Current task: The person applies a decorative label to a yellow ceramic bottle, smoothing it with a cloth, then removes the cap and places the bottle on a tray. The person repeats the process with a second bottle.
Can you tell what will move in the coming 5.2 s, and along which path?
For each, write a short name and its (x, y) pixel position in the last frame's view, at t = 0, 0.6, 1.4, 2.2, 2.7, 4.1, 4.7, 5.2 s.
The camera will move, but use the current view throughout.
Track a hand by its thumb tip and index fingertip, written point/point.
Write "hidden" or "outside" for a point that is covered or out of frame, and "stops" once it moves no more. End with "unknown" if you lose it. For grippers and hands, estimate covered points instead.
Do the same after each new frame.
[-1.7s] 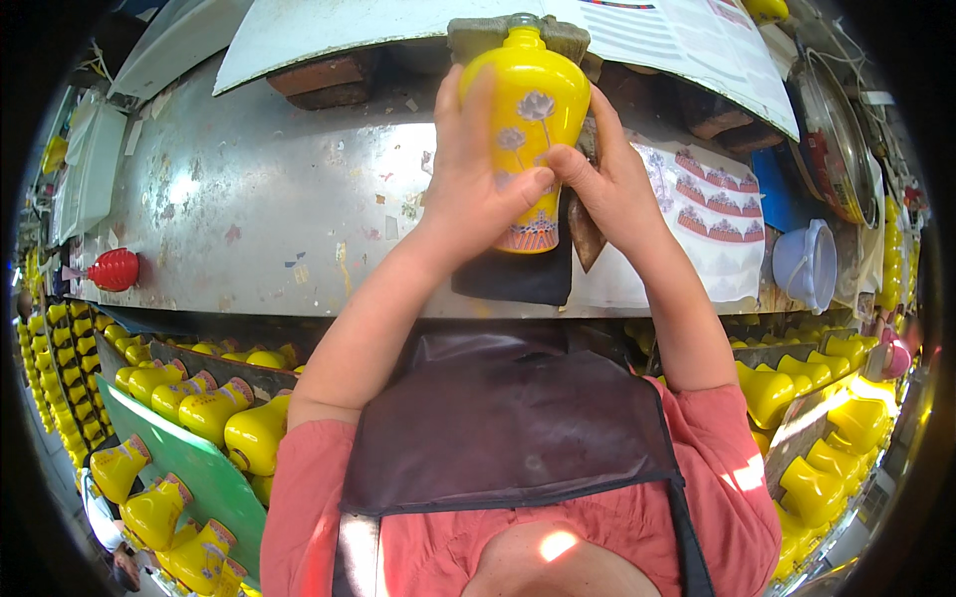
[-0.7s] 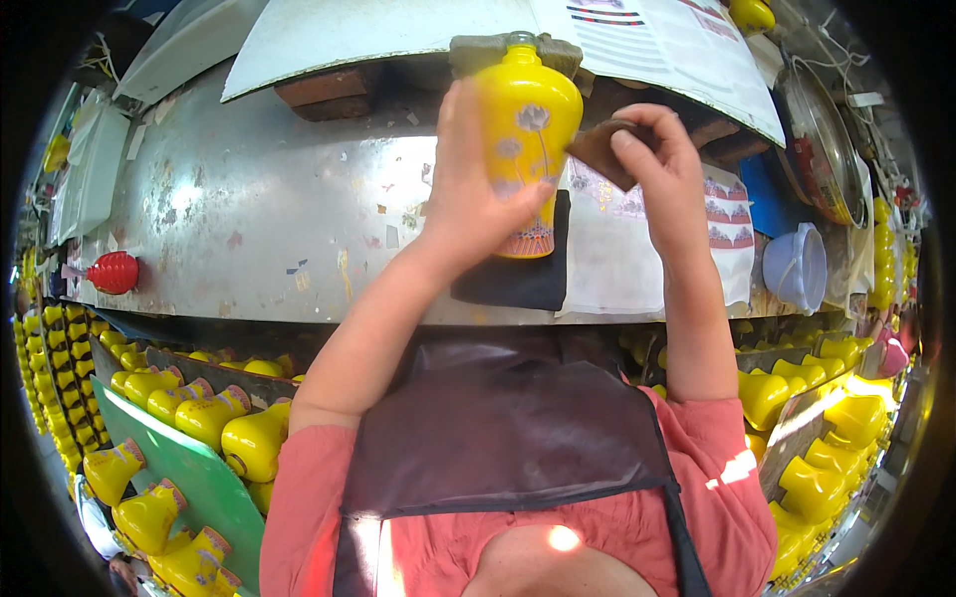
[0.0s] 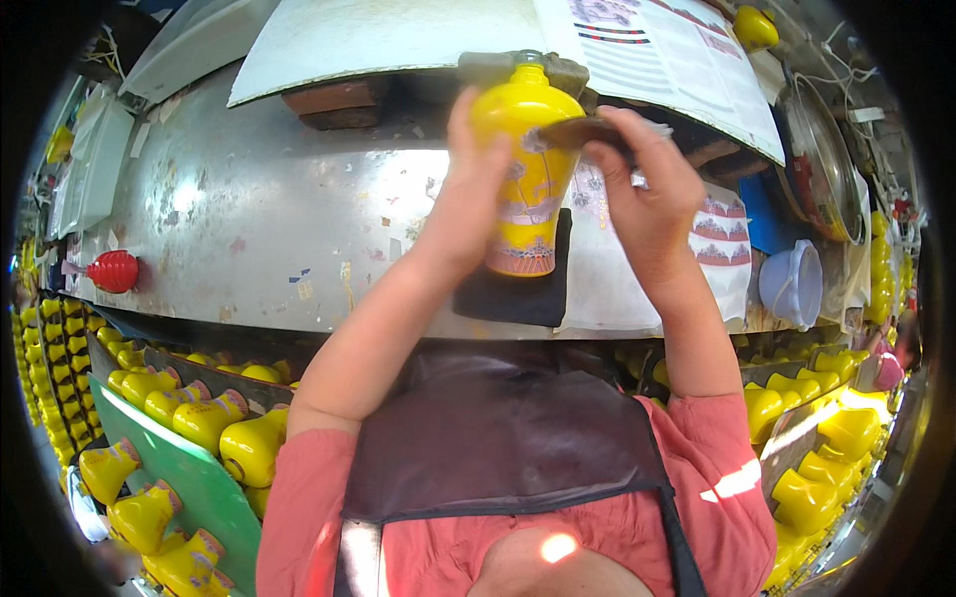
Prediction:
flat brown scraper: (580, 134) (524, 259) (594, 140) (570, 58) (575, 215) (575, 209) (582, 242) (581, 259)
left hand: (491, 131)/(484, 93) (492, 130)/(480, 98) (508, 119)/(492, 83) (528, 102)/(511, 82) (515, 96)/(516, 85) (515, 118)/(510, 90) (534, 197)/(488, 102) (511, 203)/(460, 124)
right hand: (595, 146)/(600, 115) (559, 241)/(559, 238) (594, 141)/(614, 105) (586, 58)/(578, 34) (546, 158)/(556, 97) (551, 142)/(531, 106) (546, 193)/(579, 97) (542, 216)/(593, 110)

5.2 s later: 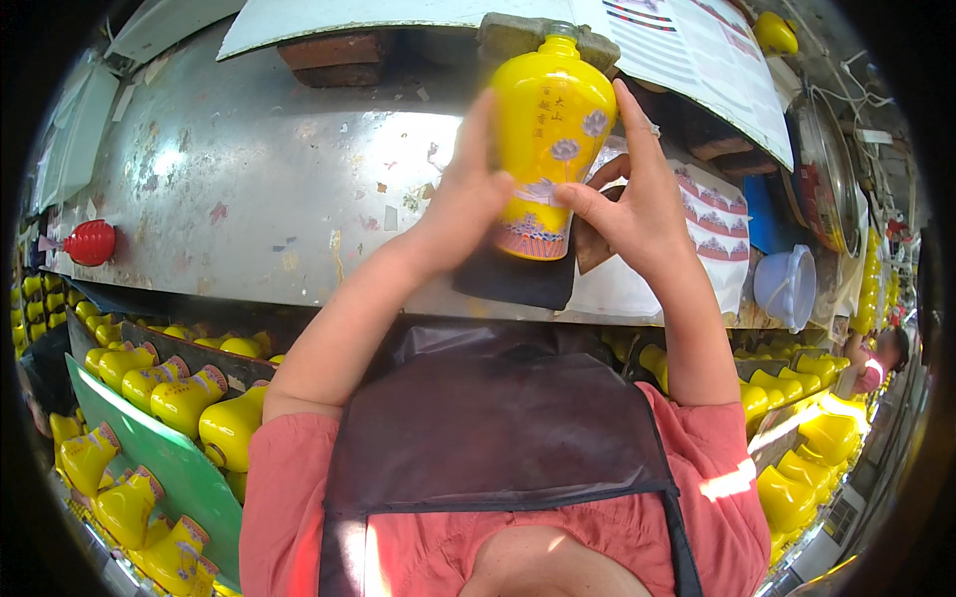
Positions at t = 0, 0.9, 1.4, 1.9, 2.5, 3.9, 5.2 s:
flat brown scraper: (593, 242) (592, 243) (650, 126) (606, 112) (577, 32) (618, 118) (609, 157)
left hand: (523, 176)/(471, 89) (520, 183)/(484, 98) (528, 188)/(486, 100) (545, 118)/(505, 60) (560, 72)/(535, 58) (542, 117)/(521, 47) (550, 182)/(474, 72)
right hand: (556, 193)/(617, 90) (556, 196)/(619, 94) (652, 132)/(669, 114) (591, 136)/(601, 103) (590, 43)/(593, 12) (618, 131)/(639, 99) (606, 163)/(629, 134)

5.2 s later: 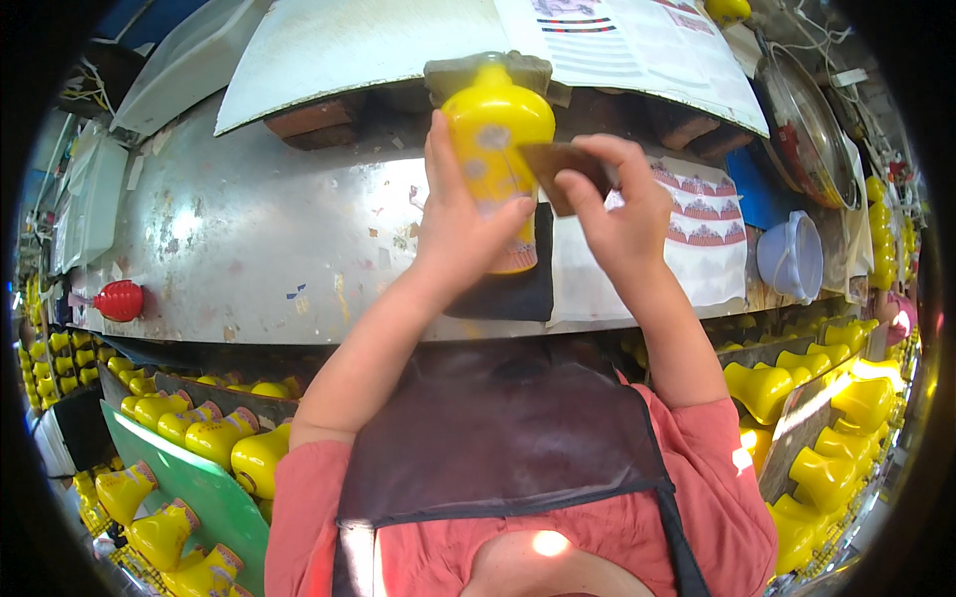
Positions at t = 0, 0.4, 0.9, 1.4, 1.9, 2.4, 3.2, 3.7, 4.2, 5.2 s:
flat brown scraper: (562, 169) (537, 155) (524, 226) (558, 274) (572, 235) (487, 256) (505, 246) (523, 108) (528, 65) (553, 139)
left hand: (519, 204)/(430, 117) (524, 200)/(426, 123) (516, 270)/(475, 171) (500, 230)/(438, 158) (481, 207)/(445, 146) (463, 198)/(448, 149) (478, 136)/(446, 97) (508, 168)/(441, 94) (486, 98)/(483, 92) (468, 113)/(477, 96)
right hand: (560, 175)/(576, 143) (547, 152)/(551, 117) (550, 229)/(556, 220) (530, 199)/(541, 160) (566, 180)/(556, 165) (523, 270)/(502, 251) (539, 258)/(525, 248) (541, 103)/(538, 73) (538, 86)/(533, 58) (567, 136)/(574, 102)

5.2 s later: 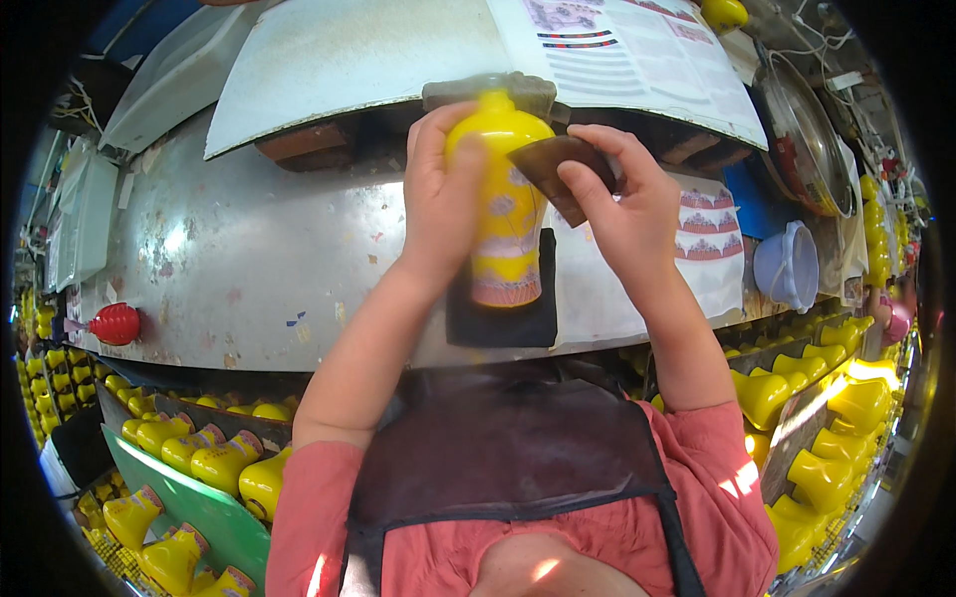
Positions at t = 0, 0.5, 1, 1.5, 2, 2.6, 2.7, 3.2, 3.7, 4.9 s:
yellow ceramic bottle with floral decal: (505, 196) (506, 192) (506, 193) (506, 191) (505, 190) (484, 195) (489, 192) (493, 202) (513, 194) (502, 194)
flat brown scraper: (557, 167) (581, 171) (566, 205) (560, 205) (585, 275) (547, 285) (549, 280) (522, 139) (533, 113) (506, 248)
left hand: (469, 140)/(477, 119) (470, 148)/(465, 120) (460, 152)/(465, 122) (435, 140)/(464, 115) (436, 132)/(469, 116) (423, 140)/(447, 120) (428, 142)/(447, 116) (448, 143)/(455, 112) (495, 154)/(467, 118) (448, 127)/(468, 107)
right hand: (571, 164)/(579, 128) (576, 197)/(579, 174) (572, 200)/(583, 177) (567, 197)/(581, 173) (566, 203)/(555, 187) (518, 219)/(521, 193) (526, 218)/(529, 201) (531, 164)/(535, 130) (541, 99)/(535, 69) (542, 250)/(532, 230)

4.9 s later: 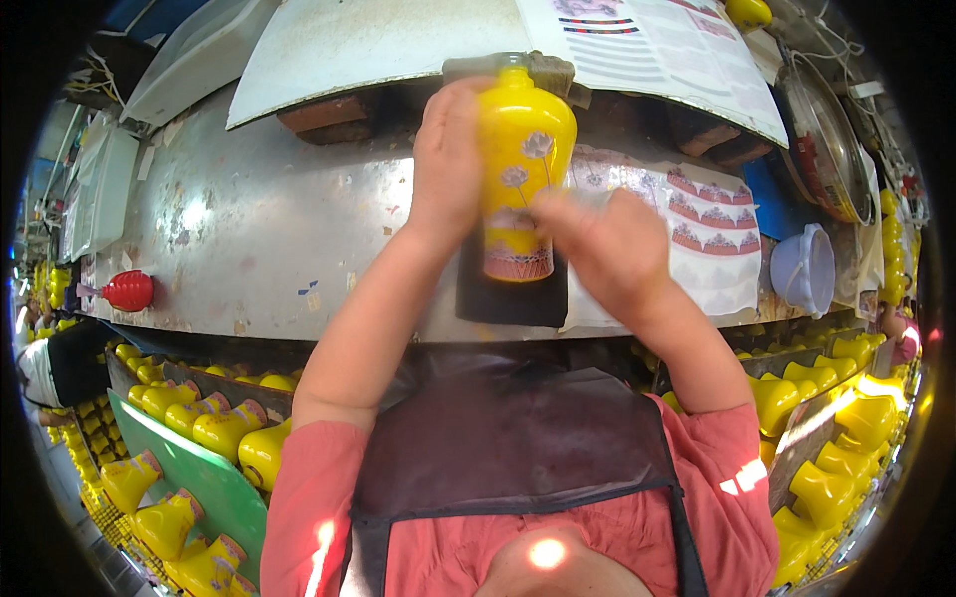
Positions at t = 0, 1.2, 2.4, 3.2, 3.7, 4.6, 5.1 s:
yellow ceramic bottle with floral decal: (518, 170) (493, 159) (516, 162) (517, 166) (519, 168) (520, 160) (519, 170)
flat brown scraper: (520, 221) (526, 245) (520, 245) (520, 231) (567, 141) (509, 166) (579, 139)
left hand: (466, 101)/(488, 85) (501, 206)/(442, 130) (522, 252)/(477, 162) (486, 203)/(458, 138) (523, 156)/(471, 101) (467, 90)/(500, 87) (488, 122)/(475, 85)
right hand: (555, 226)/(546, 204) (547, 239)/(551, 226) (552, 253)/(537, 250) (536, 271)/(516, 254) (577, 128)/(585, 103) (544, 204)/(520, 188) (586, 133)/(596, 105)

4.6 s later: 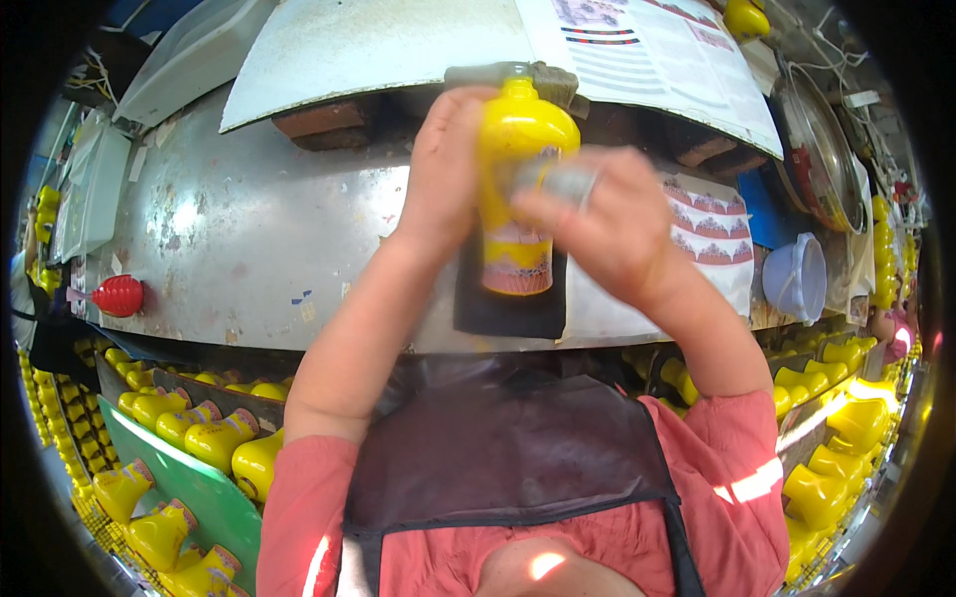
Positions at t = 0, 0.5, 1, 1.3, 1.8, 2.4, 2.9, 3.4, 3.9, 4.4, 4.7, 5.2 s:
flat brown scraper: (512, 179) (582, 153) (603, 153) (582, 284) (569, 294) (583, 256) (573, 113) (526, 193) (548, 209) (553, 162) (538, 104) (577, 81)
left hand: (470, 100)/(503, 97) (490, 132)/(477, 94) (513, 177)/(452, 113) (512, 194)/(446, 126) (529, 210)/(442, 132) (537, 217)/(439, 135) (536, 222)/(441, 135) (484, 132)/(467, 97) (449, 122)/(489, 113) (498, 157)/(462, 110) (518, 183)/(459, 110) (481, 139)/(488, 114)
right hand: (545, 217)/(524, 202) (590, 146)/(601, 119) (621, 133)/(604, 114) (560, 198)/(552, 165) (533, 216)/(552, 159) (569, 185)/(566, 154) (580, 117)/(588, 84) (562, 213)/(557, 206) (561, 220)/(572, 210) (559, 159)/(570, 125) (553, 94)/(548, 69) (591, 67)/(590, 49)

